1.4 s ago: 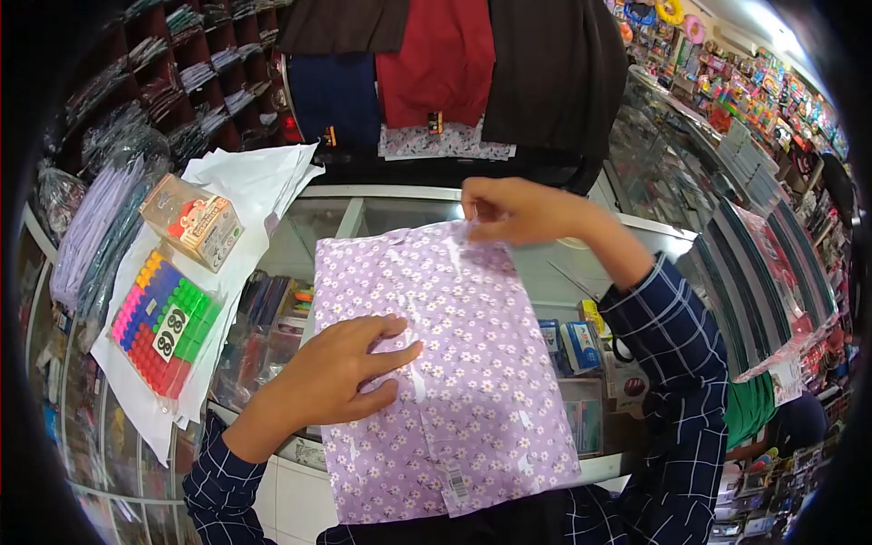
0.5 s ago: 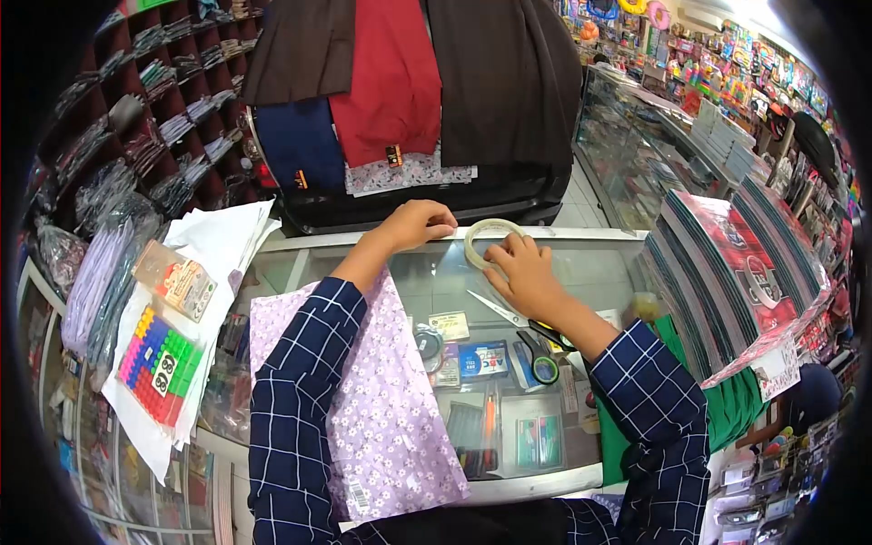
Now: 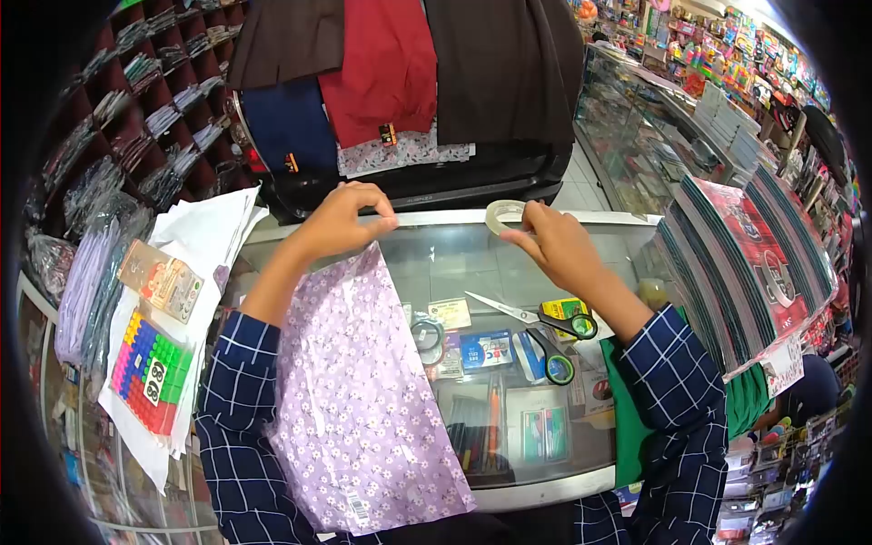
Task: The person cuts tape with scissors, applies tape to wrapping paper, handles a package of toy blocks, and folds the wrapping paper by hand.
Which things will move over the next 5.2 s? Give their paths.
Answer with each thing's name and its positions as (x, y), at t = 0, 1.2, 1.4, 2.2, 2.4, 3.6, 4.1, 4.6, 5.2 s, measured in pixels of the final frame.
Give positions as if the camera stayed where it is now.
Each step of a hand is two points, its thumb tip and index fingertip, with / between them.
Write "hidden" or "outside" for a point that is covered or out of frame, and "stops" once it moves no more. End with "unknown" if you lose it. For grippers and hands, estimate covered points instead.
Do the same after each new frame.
purple floral wrapping paper: (354, 398) (354, 398) (354, 398) (354, 398) (354, 398) (354, 398) (354, 398) (354, 398) (328, 403)
roll of clear tape: (512, 219) (540, 229) stops
black and green scissors: (540, 326) (547, 343) (500, 323) (488, 301) (492, 299) (473, 325) stops
small piece of clear tape: hidden hidden (389, 257) (381, 249) (381, 249) (261, 287) (383, 455) (327, 408) (270, 349)
left hand: (390, 227)/(382, 227) (383, 242)/(387, 265) (380, 243)/(387, 262) (390, 254)/(377, 267) (391, 254)/(371, 265) (321, 305)/(266, 288) (271, 436)/(267, 439) (279, 417)/(252, 371) (332, 479)/(294, 404)
right hand: (504, 236)/(529, 229) (570, 373)/(568, 358) (513, 322)/(498, 368) (498, 289)/(472, 331) (504, 287)/(479, 328) (372, 357)/(355, 304) (344, 364)/(441, 437) (341, 429)/(390, 417) (305, 405)/(276, 356)

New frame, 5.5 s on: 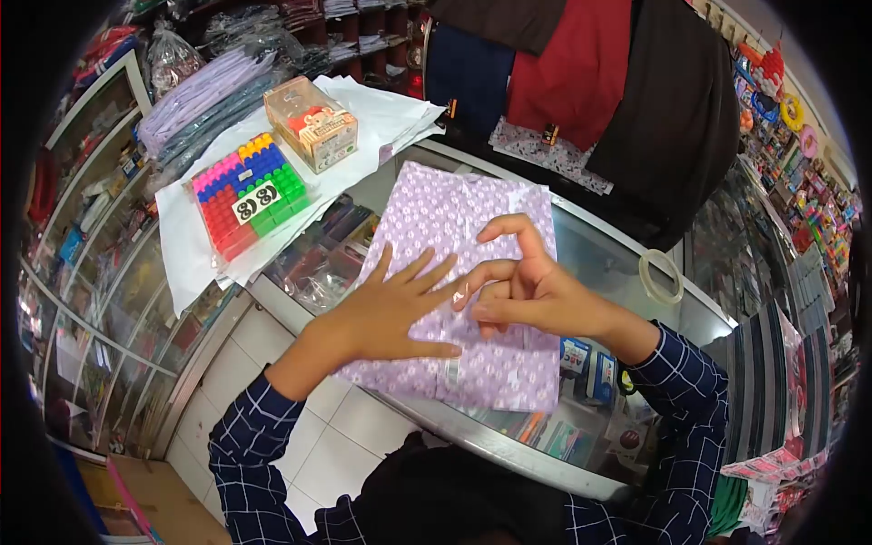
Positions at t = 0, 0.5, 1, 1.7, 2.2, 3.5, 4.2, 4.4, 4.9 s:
small piece of clear tape: hidden hidden hidden (484, 267) (477, 275) (472, 297) (476, 300) (482, 310) (489, 303)
left hand: (451, 360)/(461, 285) (457, 380)/(464, 302) (435, 361)/(426, 359) (445, 362)/(434, 361) (435, 389)/(444, 374) (426, 374)/(431, 323) (445, 381)/(433, 314) (444, 382)/(442, 321) (436, 374)/(445, 319)
right hand: (479, 311)/(476, 244) (463, 307)/(473, 261) (473, 310)/(491, 249) (466, 354)/(476, 271) (459, 357)/(475, 287) (455, 382)/(456, 298) (472, 384)/(468, 304) (481, 380)/(478, 326) (489, 379)/(487, 318)

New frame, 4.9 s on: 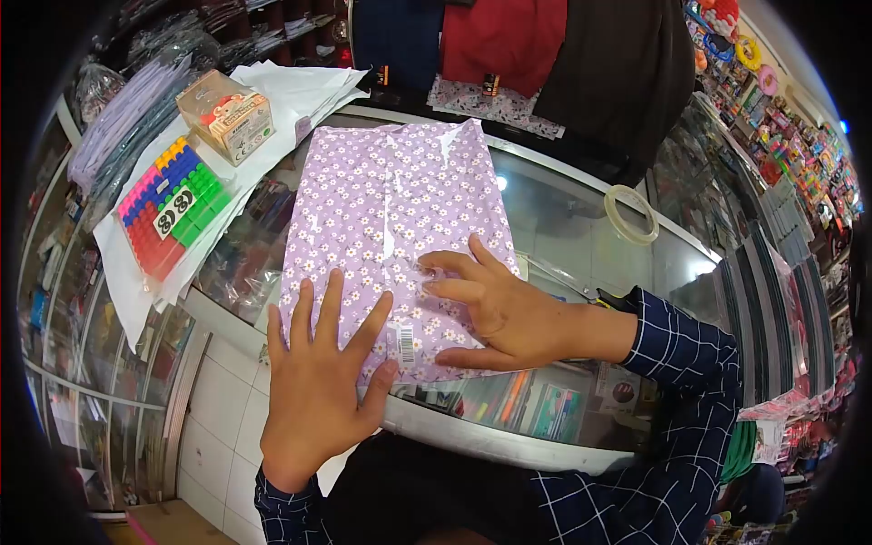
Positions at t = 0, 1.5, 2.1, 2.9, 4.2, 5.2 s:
small piece of clear tape: (426, 271) (424, 116) (353, 275) (337, 293) (361, 296) hidden
left hand: (382, 366)/(380, 299) (423, 361)/(395, 276) (431, 377)/(393, 285) (433, 375)/(392, 287) (410, 374)/(358, 280) (393, 410)/(386, 353)
right hand: (444, 361)/(424, 291) (421, 168)/(426, 117) (396, 346)/(355, 285) (390, 347)/(344, 299) (395, 352)/(358, 301) (332, 266)/(396, 280)

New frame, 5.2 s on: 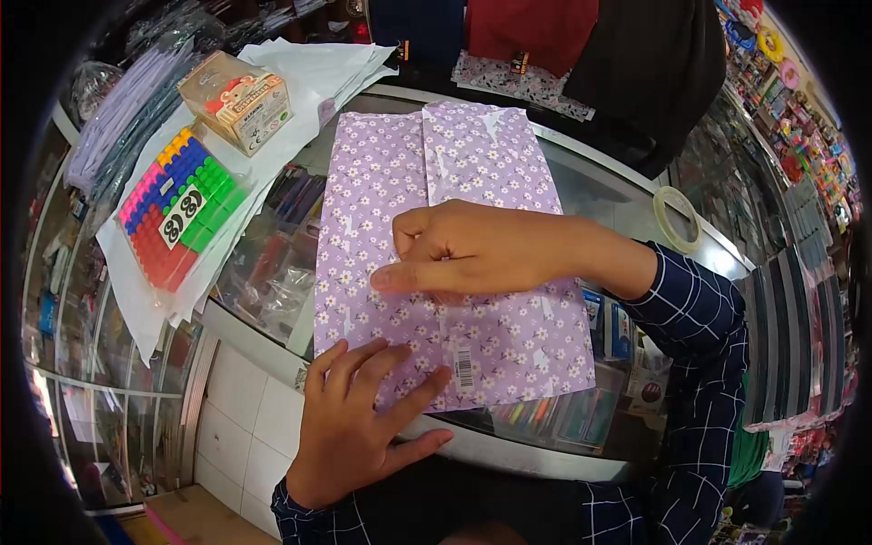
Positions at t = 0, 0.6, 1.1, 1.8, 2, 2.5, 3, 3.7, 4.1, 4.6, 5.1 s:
left hand: (445, 434)/(439, 377) (445, 435)/(441, 378) (442, 435)/(441, 378) (444, 437)/(443, 380) (443, 435)/(443, 378) (440, 458)/(439, 361) (436, 444)/(452, 380) (436, 440)/(449, 380) (433, 444)/(449, 376) (435, 445)/(445, 371) (412, 428)/(429, 299)
right hand: (383, 293)/(452, 300) (423, 296)/(464, 234) (441, 305)/(456, 242) (439, 308)/(456, 250) (440, 312)/(456, 252) (438, 296)/(452, 249) (438, 320)/(444, 255) (445, 285)/(457, 233) (423, 244)/(422, 215) (458, 285)/(433, 275) (463, 274)/(426, 256)

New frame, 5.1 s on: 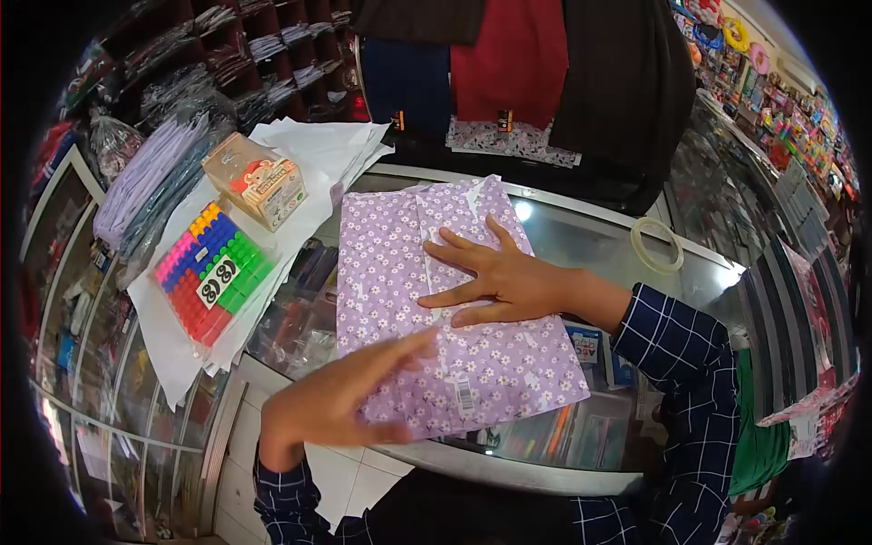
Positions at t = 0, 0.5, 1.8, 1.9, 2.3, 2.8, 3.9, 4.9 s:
purple floral wrapping paper: (447, 308) (447, 308) (496, 274) (507, 253) (479, 284) stops
black and green scissors: hidden hidden (640, 334) (640, 334) (640, 334) (640, 334) (640, 334) (659, 321)
left hand: (418, 441)/(429, 343) (429, 434)/(438, 369) (606, 267)/(598, 237) (614, 253)/(603, 230) (603, 259)/(594, 240) (594, 252)/(579, 239) (570, 250)/(554, 251) (543, 251)/(531, 247)
right hand: (458, 323)/(428, 312) (455, 314)/(427, 304) (658, 286)/(655, 240) (657, 287)/(653, 245) (655, 275)/(651, 258) (642, 280)/(634, 259) (626, 252)/(640, 235) (679, 348)/(672, 339)

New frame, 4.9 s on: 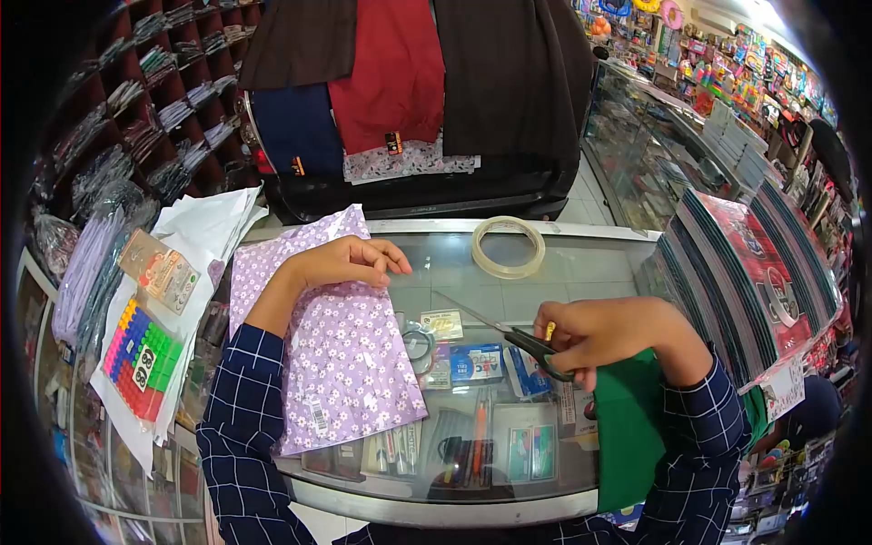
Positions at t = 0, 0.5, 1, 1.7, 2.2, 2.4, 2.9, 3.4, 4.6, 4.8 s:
purple floral wrapping paper: (328, 334) (328, 334) (328, 334) (328, 334) (328, 334) (328, 334) (328, 334) (307, 338) (322, 344) (326, 364)
black and green scissors: (518, 338) (471, 319) (470, 318) (481, 329) (510, 349) (510, 349) (510, 349) (510, 349) hidden hidden
small piece of clear tape: hidden hidden hidden (408, 258) (424, 251) (424, 248) (444, 210) (314, 191) hidden hidden
left hand: (383, 288)/(369, 288) (378, 279)/(368, 286) (376, 277)/(362, 279) (355, 250)/(344, 258) (378, 265)/(353, 256) (378, 266)/(355, 259) (377, 250)/(374, 258) (300, 324)/(319, 295) (303, 404)/(280, 302) (293, 409)/(280, 315)
right hand: (546, 364)/(550, 349) (486, 303)/(469, 361) (478, 313)/(458, 355) (474, 339)/(489, 366) (459, 298)/(464, 279) (446, 245)/(435, 251) (455, 186)/(442, 196) (326, 234)/(310, 181) (276, 316)/(251, 255) (280, 320)/(258, 262)

